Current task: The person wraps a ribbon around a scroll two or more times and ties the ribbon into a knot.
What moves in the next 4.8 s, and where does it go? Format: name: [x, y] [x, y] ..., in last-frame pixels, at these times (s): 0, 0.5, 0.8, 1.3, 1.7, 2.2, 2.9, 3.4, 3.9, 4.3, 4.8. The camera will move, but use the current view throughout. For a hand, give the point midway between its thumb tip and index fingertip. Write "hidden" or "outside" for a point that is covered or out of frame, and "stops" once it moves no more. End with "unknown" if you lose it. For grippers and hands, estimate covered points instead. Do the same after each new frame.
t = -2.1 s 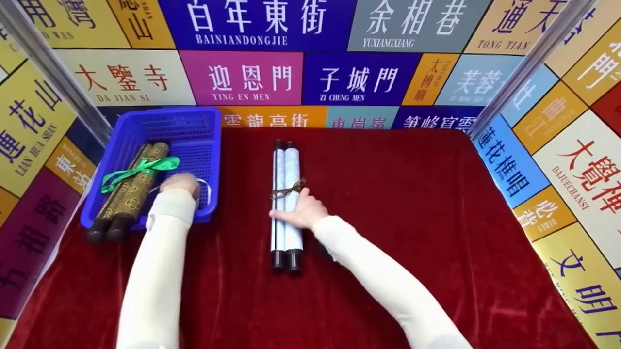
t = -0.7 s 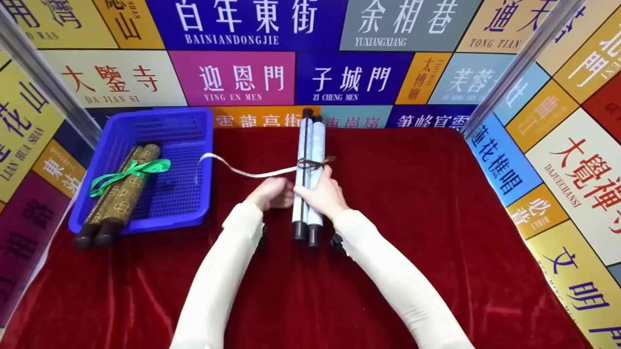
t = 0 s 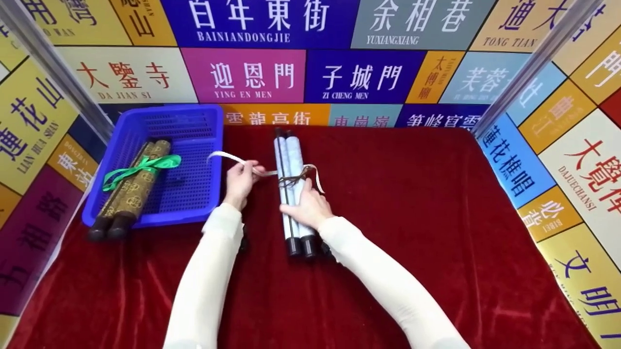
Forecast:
cream white ribbon: [271, 174] [267, 201] [269, 201] [275, 202] [291, 195] [294, 180] [289, 189] [296, 182] [294, 180] [288, 185] [290, 187]
left hand: [261, 160] [275, 180] [271, 178] [265, 164] [260, 155] [299, 169] [299, 173] [303, 175] [300, 169] [270, 180] [283, 183]
right hand: [303, 187] [301, 190] [305, 187] [335, 182] [352, 159] [308, 149] [308, 180] [300, 173] [304, 166] [325, 175] [310, 178]

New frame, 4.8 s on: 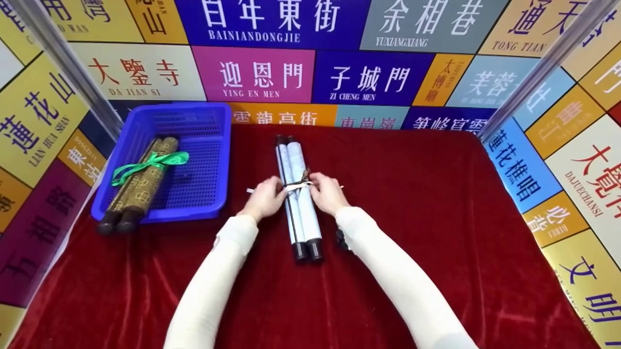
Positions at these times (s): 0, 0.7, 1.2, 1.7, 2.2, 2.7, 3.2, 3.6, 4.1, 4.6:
left hand: [289, 182] [285, 184] [298, 171] [306, 170] [302, 172] [308, 177] [307, 177] [307, 178] [307, 180] [299, 179]

